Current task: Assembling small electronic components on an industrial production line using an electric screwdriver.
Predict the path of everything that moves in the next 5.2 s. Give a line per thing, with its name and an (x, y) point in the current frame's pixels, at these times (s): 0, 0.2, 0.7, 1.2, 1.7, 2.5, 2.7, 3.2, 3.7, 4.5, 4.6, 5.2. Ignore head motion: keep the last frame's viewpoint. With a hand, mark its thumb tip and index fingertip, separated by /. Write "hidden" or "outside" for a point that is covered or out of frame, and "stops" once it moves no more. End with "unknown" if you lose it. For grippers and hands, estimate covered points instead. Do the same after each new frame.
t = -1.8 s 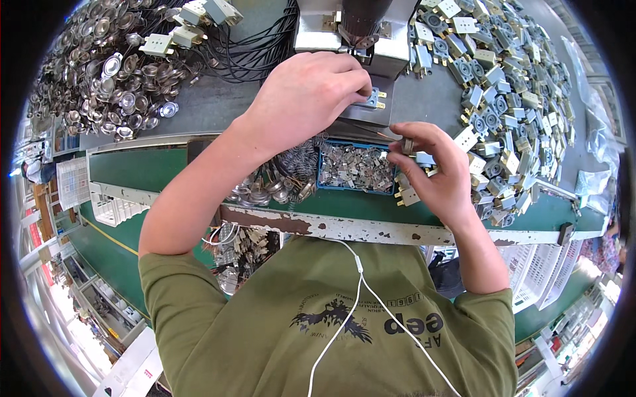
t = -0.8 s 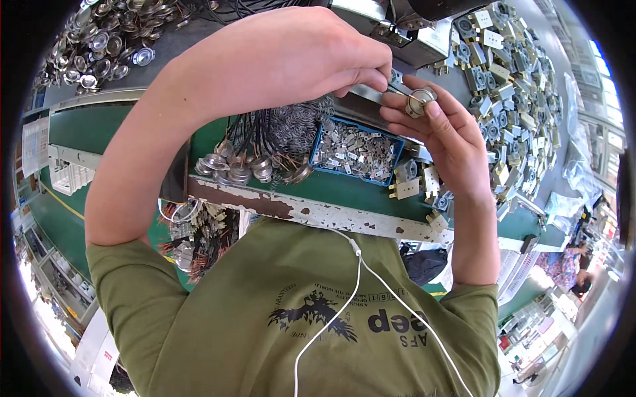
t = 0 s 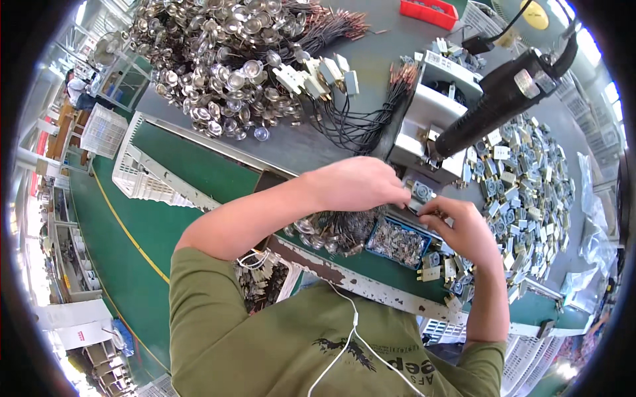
black electric screwdriver: (499, 101) (499, 101) (499, 101) (499, 101) (499, 101) (525, 148) (513, 137) (504, 139) (507, 126) (509, 159) (509, 160) (499, 157)
round metal capsule with black lead: (429, 213) (439, 190) (426, 206) (412, 221) (418, 206) (427, 186) stops
left hand: (387, 198)/(405, 200) (389, 184)/(414, 186) (411, 205)/(404, 188) (397, 226)/(410, 215) (410, 189)/(415, 176) (417, 192)/(413, 177) (412, 192)/(409, 178) (414, 188)/(411, 179) (410, 187)/(413, 180) (411, 190)/(408, 176) (411, 190)/(409, 175) (413, 188)/(413, 175)
right hand: (427, 223)/(425, 211) (436, 200)/(437, 182) (428, 213)/(422, 193) (432, 213)/(439, 178) (535, 157)/(547, 131) (555, 134)/(565, 121) (533, 102)/(545, 92) (514, 106)/(520, 87) (504, 92)/(531, 81) (499, 128)/(503, 118) (497, 128)/(501, 119) (479, 125)/(487, 120)

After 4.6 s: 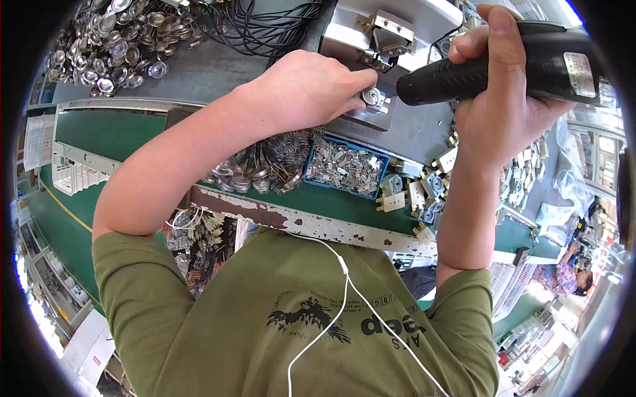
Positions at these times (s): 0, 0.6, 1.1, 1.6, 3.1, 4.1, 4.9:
black electric screwdriver: (507, 69) (491, 62) (468, 69) (516, 65) (479, 28) (517, 28) (495, 3)
left hand: (356, 105)/(351, 86) (358, 102)/(357, 85) (353, 104)/(349, 89) (346, 167)/(347, 163) (347, 98)/(341, 89) (351, 106)/(350, 98) (350, 103)/(350, 97)
right hand: (491, 21)/(492, 13) (461, 10)/(472, 9) (428, 16)/outside (549, 95)/(570, 78) (474, 3)/outside outside outside

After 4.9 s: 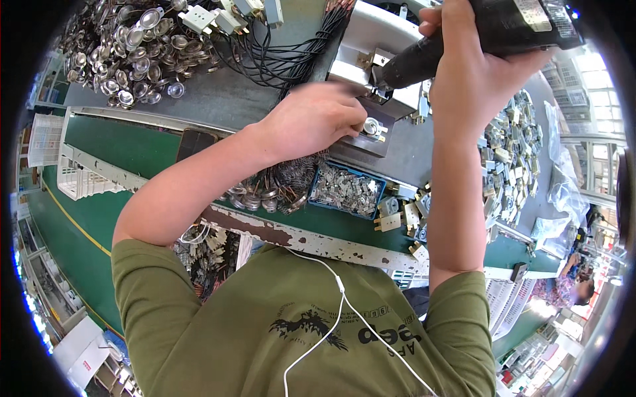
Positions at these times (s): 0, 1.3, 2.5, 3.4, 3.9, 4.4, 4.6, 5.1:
black electric screwdriver: (477, 35) (463, 69) (517, 89) (492, 55) stops
grey and white thermostat housing: (373, 129) (373, 129) (379, 133) (223, 27) (229, 26) stops
grey and white thermostat housing: hidden hidden hidden (447, 126) (440, 124) (403, 139) (380, 131) (368, 127)
small coil spring: hidden hidden hidden hidden hidden hidden (307, 97) (327, 107)
left hand: (352, 131)/(351, 126) (347, 132)/(349, 127) (360, 139)/(373, 122) (227, 44)/(240, 12) (296, 107)/(298, 98) (297, 102)/(297, 96) (302, 103)/(298, 96) (310, 107)/(309, 98)
right hand: outside (395, 35)/(438, 21) (523, 40)/(524, 30) (455, 136)/(450, 114) (449, 133)/(444, 112) (407, 154)/(407, 122) (387, 145)/(388, 121) (370, 136)/(370, 117)

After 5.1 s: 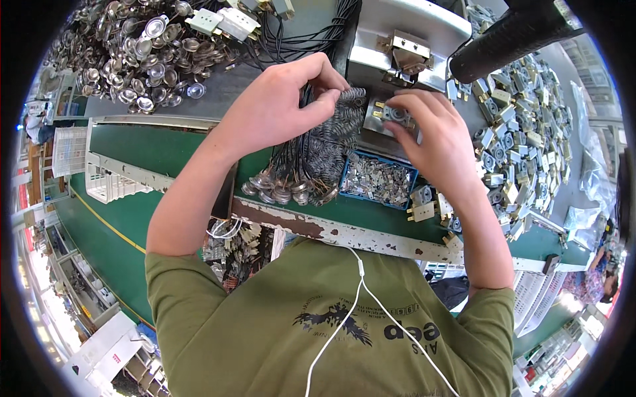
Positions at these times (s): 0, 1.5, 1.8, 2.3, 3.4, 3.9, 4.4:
small coil spring: (352, 96) (349, 98) (357, 96) (352, 92) (292, 96) (267, 99) hidden
left hand: (334, 98)/(331, 88) (348, 106)/(348, 92) (344, 104)/(343, 90) (347, 97)/(345, 84) (336, 94)/(344, 94) (274, 110)/(282, 98) (311, 68)/(309, 58)
right hand: (399, 125)/(397, 105) (371, 112)/(366, 89) (373, 101)/(372, 89) (363, 102)/(361, 85) (369, 86)/(360, 92) (293, 139)/(307, 139) (387, 181)/(376, 160)

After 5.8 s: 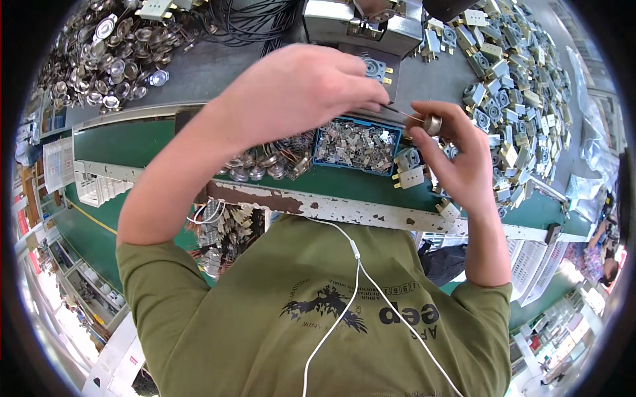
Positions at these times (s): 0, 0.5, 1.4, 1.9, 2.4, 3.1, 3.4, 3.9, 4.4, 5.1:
round metal capsule with black lead: (432, 124) (399, 102) (393, 122) (380, 107) (367, 117) hidden hidden hidden hidden hidden
left hand: (360, 116)/(374, 98) (336, 92)/(343, 77) (329, 109)/(339, 103) (350, 113)/(328, 96) (351, 130)/(342, 102) (332, 141)/(340, 127) (323, 141)/(337, 129) (329, 143)/(333, 132) (331, 144)/(333, 129) (360, 81)/(372, 62)
right hand: (414, 133)/(414, 104) (406, 99)/(377, 77) (385, 122)/(380, 109) (385, 125)/(371, 85) (391, 126)/(374, 96) (384, 83)/(386, 62) (381, 96)/(381, 61) (381, 70)/(376, 57) (390, 89)/(386, 47) unknown

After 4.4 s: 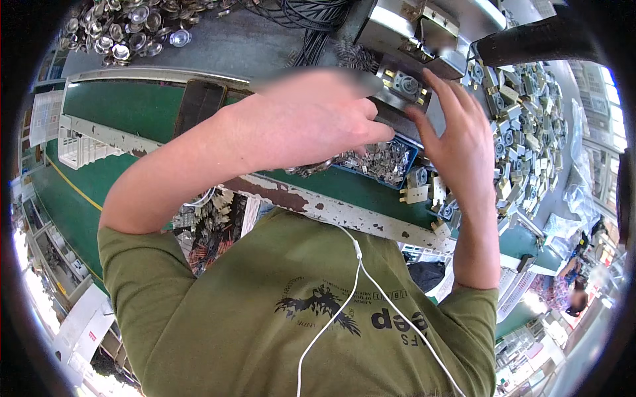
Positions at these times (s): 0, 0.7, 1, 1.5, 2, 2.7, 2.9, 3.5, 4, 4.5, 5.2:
black electric screwdriver: (537, 42) (537, 42) (563, 77) (563, 48) (555, 33) (544, 8) (558, 78) (541, 80) (524, 75) (527, 101) (555, 53)
left hand: (355, 148)/(362, 134) (392, 93)/(406, 78) (391, 93)/(406, 78) (389, 90)/(401, 79) (390, 91)/(404, 80) (386, 93)/(400, 83) (395, 92)/(406, 79) (392, 95)/(400, 78) (391, 91)/(405, 75) (380, 134)/(392, 131) (382, 165)/(389, 159)

